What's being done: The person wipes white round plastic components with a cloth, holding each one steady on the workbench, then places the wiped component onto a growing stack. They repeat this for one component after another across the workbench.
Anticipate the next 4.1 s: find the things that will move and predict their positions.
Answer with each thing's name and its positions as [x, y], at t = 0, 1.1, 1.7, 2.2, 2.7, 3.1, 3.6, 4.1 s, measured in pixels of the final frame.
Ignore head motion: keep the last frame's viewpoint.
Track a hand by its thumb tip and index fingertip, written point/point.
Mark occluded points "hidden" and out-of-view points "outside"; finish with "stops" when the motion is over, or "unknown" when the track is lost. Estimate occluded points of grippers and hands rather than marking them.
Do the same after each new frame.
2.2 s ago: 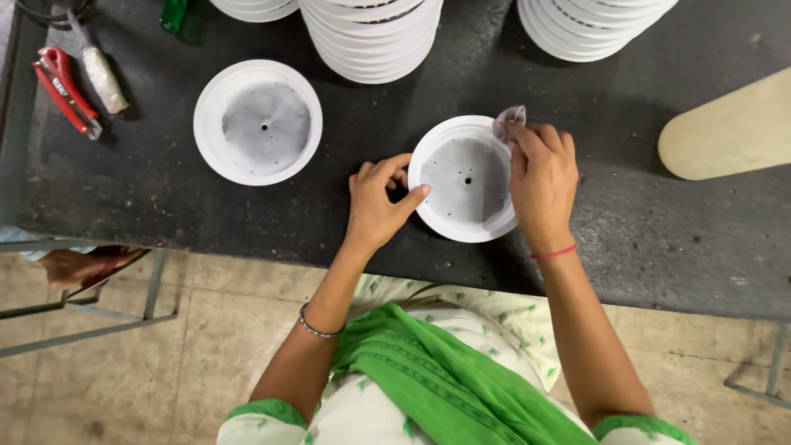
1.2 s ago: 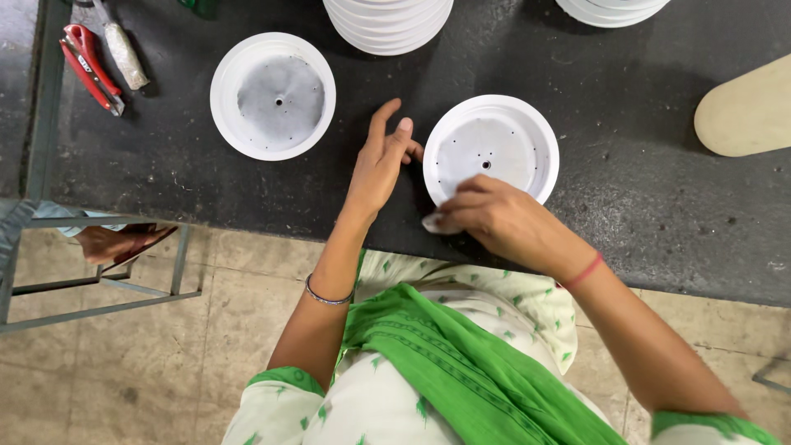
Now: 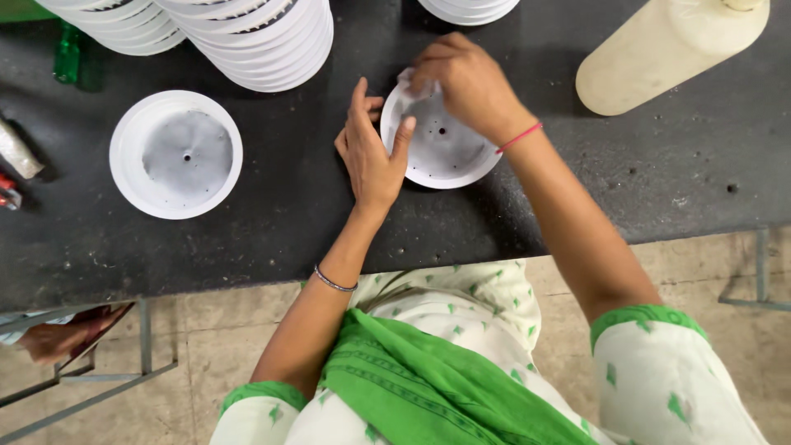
white round plastic component: [441, 129] [450, 132] [464, 136] [456, 146] [402, 176] [388, 164] [384, 154] [379, 156]
small pale purple cloth: [414, 87] [562, 162] [593, 155] [594, 148] [587, 150] [540, 139] [420, 107] [410, 110]
left hand: [415, 121]/[361, 83] [379, 126]/[362, 105] [419, 151]/[410, 147] [410, 170]/[397, 166] [351, 166]/[348, 147] [426, 187]/[409, 139] [422, 184]/[417, 137] [420, 186]/[412, 137]
right hand: [441, 83]/[416, 83] [567, 176]/[573, 155] [593, 161]/[601, 146] [594, 157]/[600, 142] [588, 157]/[592, 142] [546, 149]/[547, 126] [441, 113]/[422, 102] [442, 117]/[417, 108]

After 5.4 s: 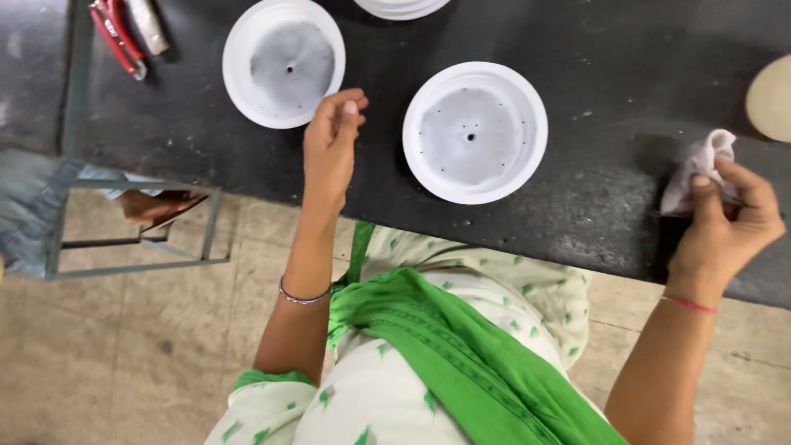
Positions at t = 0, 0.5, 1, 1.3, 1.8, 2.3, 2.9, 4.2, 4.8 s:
white round plastic component: [475, 133] [471, 132] [474, 134] [473, 134] [473, 132] [430, 111] [271, 43] [269, 27] [269, 27]
small pale purple cloth: [698, 171] [691, 172] [686, 169] [685, 166] [684, 163] [686, 161] [687, 159] [690, 153] [677, 163]
left hand: [352, 102]/[360, 93] [386, 104]/[403, 112] [398, 98]/[409, 121] [409, 98]/[411, 121] [406, 91]/[410, 120] [359, 96]/[364, 104] [216, 68]/[216, 64] [227, 92]/[223, 93] [324, 24]/outside
right hand: [695, 178]/[711, 167] [687, 170]/[707, 159] [687, 169]/[705, 158] [685, 167]/[702, 156] [684, 167]/[700, 158] [690, 164]/[704, 147] [688, 162]/[710, 138] [692, 159]/[711, 138] [676, 164]/[694, 147]

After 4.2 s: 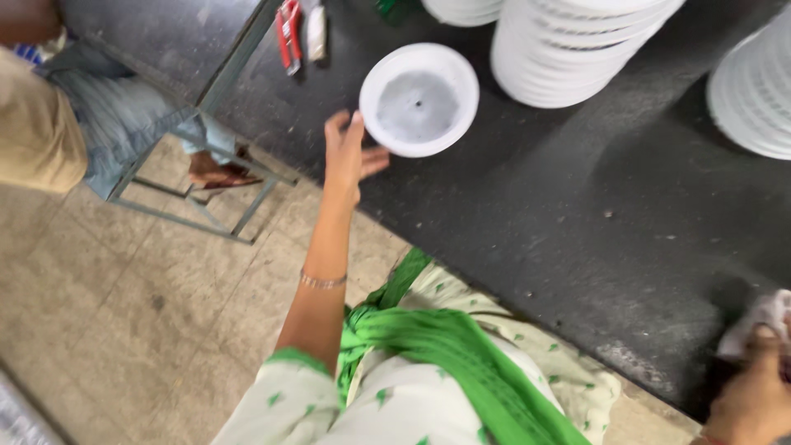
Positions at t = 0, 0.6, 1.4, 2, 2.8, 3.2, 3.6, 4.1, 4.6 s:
white round plastic component: hidden outside outside [584, 224] [551, 221] [557, 213] [558, 211] [563, 217] [566, 222]
small pale purple cloth: [759, 324] [746, 329] [746, 337] [752, 326] [603, 264] [623, 194] [607, 231] [628, 199] [581, 147]
left hand: [359, 118]/[350, 116] [487, 107]/[445, 54] outside [540, 267]/[532, 245] [569, 257]/[581, 208] [578, 254]/[591, 200] [573, 249]/[590, 195] [578, 253]/[590, 200] [578, 256]/[584, 205]
right hand: [761, 331]/[783, 318] [746, 330]/[767, 321] [748, 337]/[766, 327] [754, 331]/[776, 322] [604, 288]/[609, 273] [646, 212]/[633, 201] [630, 252]/[618, 236] [634, 216]/[630, 207] [580, 158]/[578, 148]

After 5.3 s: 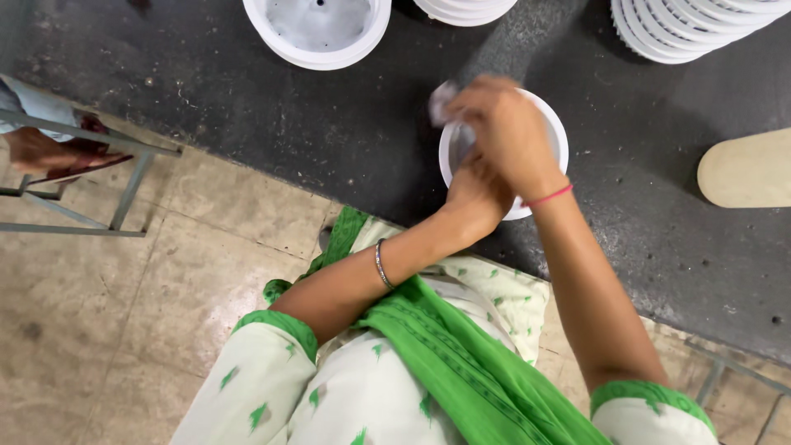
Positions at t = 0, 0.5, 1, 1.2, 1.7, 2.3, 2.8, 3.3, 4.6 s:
white round plastic component: [503, 153] [508, 157] [513, 160] [514, 157] [514, 152] [515, 154] [522, 149] [528, 150] [494, 155]
small pale purple cloth: [445, 104] [438, 128] [438, 165] [445, 195] [461, 210] [463, 216] [451, 196] [472, 209] outside
left hand: [508, 184]/[513, 160] [482, 259]/[463, 246] [522, 107]/[508, 115] [523, 122]/[520, 112] [529, 114]/[487, 126] [524, 119]/[491, 131] [526, 125]/[494, 134] [532, 120]/[496, 130] [457, 121]/[446, 112]
right hand: [457, 125]/[447, 117] [457, 141]/[446, 137] [466, 167]/[444, 160] [486, 203]/[457, 202] [493, 220]/[470, 209] [488, 225]/[464, 214] [491, 214]/[464, 204] [507, 221]/[479, 208] outside

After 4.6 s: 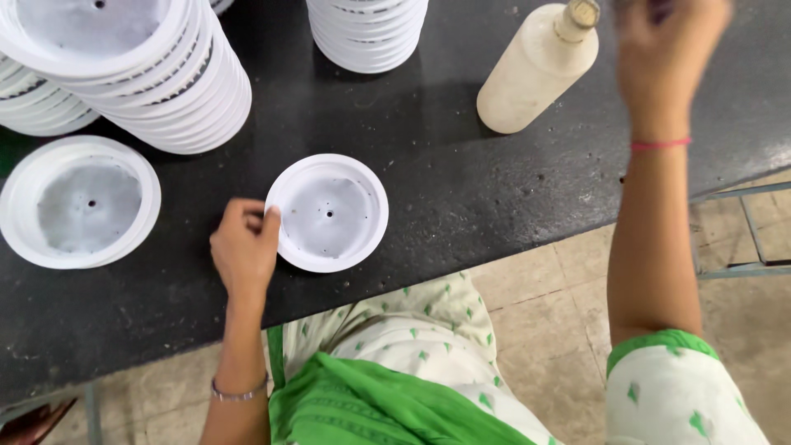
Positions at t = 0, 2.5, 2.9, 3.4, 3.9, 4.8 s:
white round plastic component: [326, 213] [315, 201] [319, 199] [318, 197] stops
small pale purple cloth: [655, 10] hidden [422, 171] [398, 147] [354, 161] [350, 149]
left hand: [275, 211]/[262, 210] [249, 198]/[241, 187] [357, 217]/[332, 174] [358, 219]/[331, 173] [359, 215]/[329, 167] [359, 212]/[327, 165]

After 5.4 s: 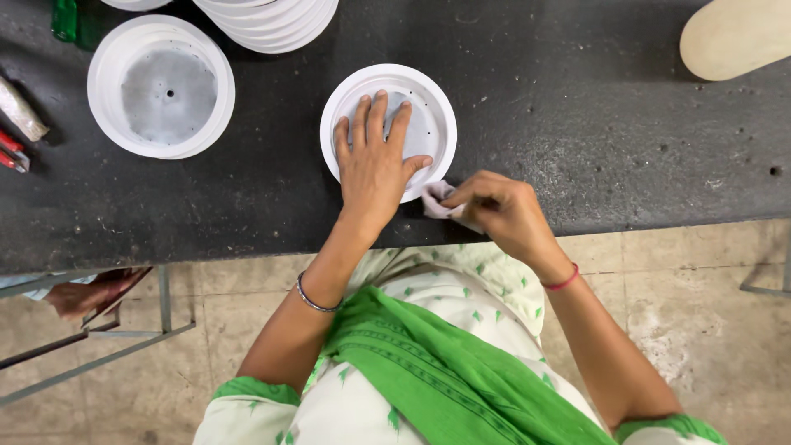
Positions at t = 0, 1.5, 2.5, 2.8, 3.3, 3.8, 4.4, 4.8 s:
small pale purple cloth: [445, 203] [456, 92] [509, 177] [497, 144] [457, 89] [314, 124] [482, 117] [464, 97]
left hand: [428, 163]/[406, 106] [428, 160]/[405, 100] [408, 145]/[378, 98] [300, 111]/[303, 100] [349, 163]/[323, 134] [337, 169]/[328, 135] [340, 154]/[318, 125] [428, 171]/[424, 112]
right hand: [469, 212]/[453, 201] [449, 99]/[463, 91] [499, 180]/[508, 170] [491, 146]/[500, 134] [455, 105]/[463, 79] [347, 139]/[323, 129] [508, 134]/[489, 125] [464, 105]/[468, 81]

